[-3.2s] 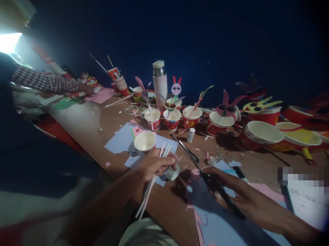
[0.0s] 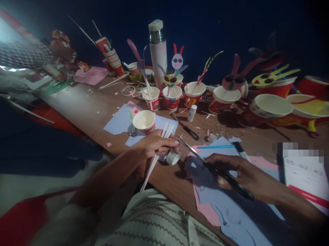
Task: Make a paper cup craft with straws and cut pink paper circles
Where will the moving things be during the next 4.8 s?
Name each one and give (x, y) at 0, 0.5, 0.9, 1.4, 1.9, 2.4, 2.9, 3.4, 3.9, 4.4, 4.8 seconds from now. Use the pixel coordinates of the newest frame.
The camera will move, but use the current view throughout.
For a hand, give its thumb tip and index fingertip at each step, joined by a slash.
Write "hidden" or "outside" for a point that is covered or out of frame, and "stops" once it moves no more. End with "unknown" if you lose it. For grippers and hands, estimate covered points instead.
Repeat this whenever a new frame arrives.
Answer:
black-handled scissors: hidden hidden (198, 153) (202, 158) (202, 160) (204, 164) (204, 153) (195, 154) (198, 157) (201, 162) (204, 167)
bundle of white straws: (157, 156) (154, 157) (154, 158) (153, 158) (155, 157) (154, 157) (152, 158) (156, 158) (163, 161) (162, 163) (164, 164)
roll of clear tape: (173, 156) (172, 156) (173, 157) (171, 153) (174, 154) (173, 157) (172, 153) (176, 147) (186, 148) (188, 147) (193, 160)
left hand: (179, 144)/(176, 146) (177, 145)/(175, 147) (179, 144)/(176, 146) (174, 145)/(173, 142) (178, 147)/(176, 144) (177, 149)/(176, 150) (175, 142)/(172, 141) (179, 138)/(176, 137) (188, 134)/(185, 137) (186, 133)/(180, 133) (191, 134)/(182, 135)

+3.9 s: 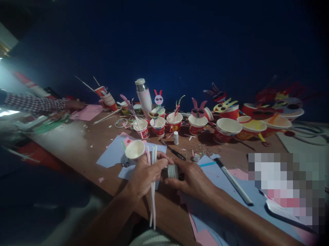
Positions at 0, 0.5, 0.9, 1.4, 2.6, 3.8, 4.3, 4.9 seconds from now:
bundle of white straws: (153, 187) (152, 189) (154, 190) (151, 194) (166, 220) (163, 215) (151, 204) (150, 199)
roll of clear tape: (172, 172) (174, 170) (179, 182) (183, 180) hidden hidden hidden hidden
left hand: (169, 159)/(169, 161) (169, 158)/(165, 158) (171, 159)/(167, 160) (165, 158)/(171, 158) (194, 199)/(195, 215) (185, 184)/(184, 195) (174, 183)/(173, 172) (169, 178)/(169, 170)
right hand: (170, 180)/(168, 164) (173, 177)/(165, 161) (171, 166)/(170, 167) (177, 160)/(177, 167) (174, 172)/(176, 169) (179, 161)/(178, 163) (175, 170)/(171, 176) (179, 169)/(169, 171)

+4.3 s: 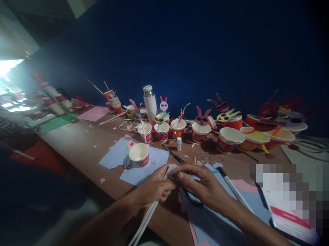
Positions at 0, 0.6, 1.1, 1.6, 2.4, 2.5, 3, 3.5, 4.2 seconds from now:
bundle of white straws: (153, 206) (152, 201) (152, 200) (153, 199) (152, 203) (150, 202) (156, 206) (159, 211) (158, 210)
left hand: (177, 187)/(176, 176) (172, 182)/(172, 174) (177, 184)/(172, 174) (174, 172)/(170, 171) (174, 173)/(169, 179) (173, 173)/(168, 180) (178, 174)/(173, 176) (187, 181)/(180, 182) (182, 182)/(181, 182)
right hand: (179, 174)/(174, 179) (182, 174)/(172, 175) (184, 177)/(171, 168) (180, 176)/(174, 173) (179, 178)/(180, 180) (180, 178)/(180, 178) (182, 167)/(182, 173) (180, 171)/(184, 179) (181, 171)/(187, 179)

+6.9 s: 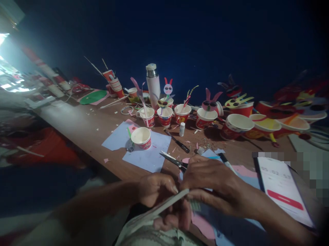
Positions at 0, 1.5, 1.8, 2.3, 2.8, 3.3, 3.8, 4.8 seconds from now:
bundle of white straws: (158, 210) (155, 180) (154, 179) (151, 182) (152, 187) (152, 192) (154, 195) (149, 179)
roll of clear tape: (195, 204) (194, 179) (189, 173) (186, 169) (185, 169) (186, 168) (185, 174) (180, 157)
left hand: (175, 193)/(183, 227) (180, 156)/(177, 162) (177, 157)/(175, 163) (176, 156)/(172, 163) (176, 163)/(176, 169) (177, 171)/(177, 180) (177, 176)/(178, 187) (174, 155)/(172, 155)
right hand: (189, 198)/(181, 198) (184, 158)/(178, 144) (182, 162)/(176, 160) (180, 159)/(175, 162) (180, 165)/(176, 157) (183, 175)/(174, 166) (184, 181)/(176, 177) (181, 160)/(182, 157)

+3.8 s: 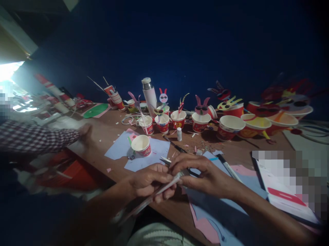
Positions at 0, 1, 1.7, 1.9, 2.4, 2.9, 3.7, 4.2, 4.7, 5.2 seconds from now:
bundle of white straws: (153, 196) (148, 183) (150, 181) (150, 184) (150, 182) (149, 187) (150, 189) (151, 183) (151, 177) (149, 183)
roll of clear tape: (180, 174) (177, 160) (183, 163) (183, 165) (184, 173) (182, 173) (176, 172) (175, 168) stops
left hand: (173, 177)/(175, 188) (170, 158)/(169, 158) (172, 154)/(169, 157) (172, 157)/(170, 161) (169, 159)/(168, 162) (170, 164)/(171, 168) (170, 176)/(172, 182) (169, 171)/(170, 167) (168, 159)/(170, 157) (170, 158)/(170, 160)
right hand: (179, 180)/(172, 178) (178, 163)/(179, 160) (179, 161)/(180, 161) (179, 163)/(179, 162) (178, 163)/(173, 164) (176, 166)/(173, 162) (176, 177)/(167, 166) (176, 172)/(171, 171) (176, 171)/(172, 156) (177, 170)/(173, 159)

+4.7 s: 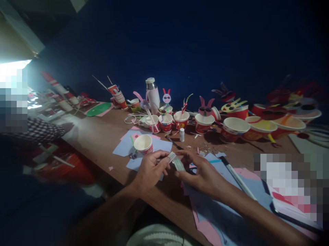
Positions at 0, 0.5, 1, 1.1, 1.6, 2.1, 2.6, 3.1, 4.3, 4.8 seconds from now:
bundle of white straws: (154, 176) (151, 183) (152, 182) (152, 183) (152, 185) (154, 186) (155, 183) (153, 184) (159, 195) (160, 200)
left hand: (171, 158)/(173, 157) (173, 158)/(173, 160) (173, 159)/(174, 161) (173, 160)/(174, 162) (174, 163)/(176, 159) (175, 164)/(172, 162) (176, 164)/(173, 160) (174, 161)/(174, 158) (174, 165)/(173, 167) (173, 167)/(171, 166)
right hand: (179, 171)/(175, 156) (180, 170)/(176, 160) (182, 166)/(176, 166) (181, 163)/(178, 171) (182, 165)/(178, 169) (181, 165)/(178, 167) (178, 165)/(175, 162) (182, 169)/(176, 162) (183, 176)/(173, 161) (183, 169)/(174, 159)

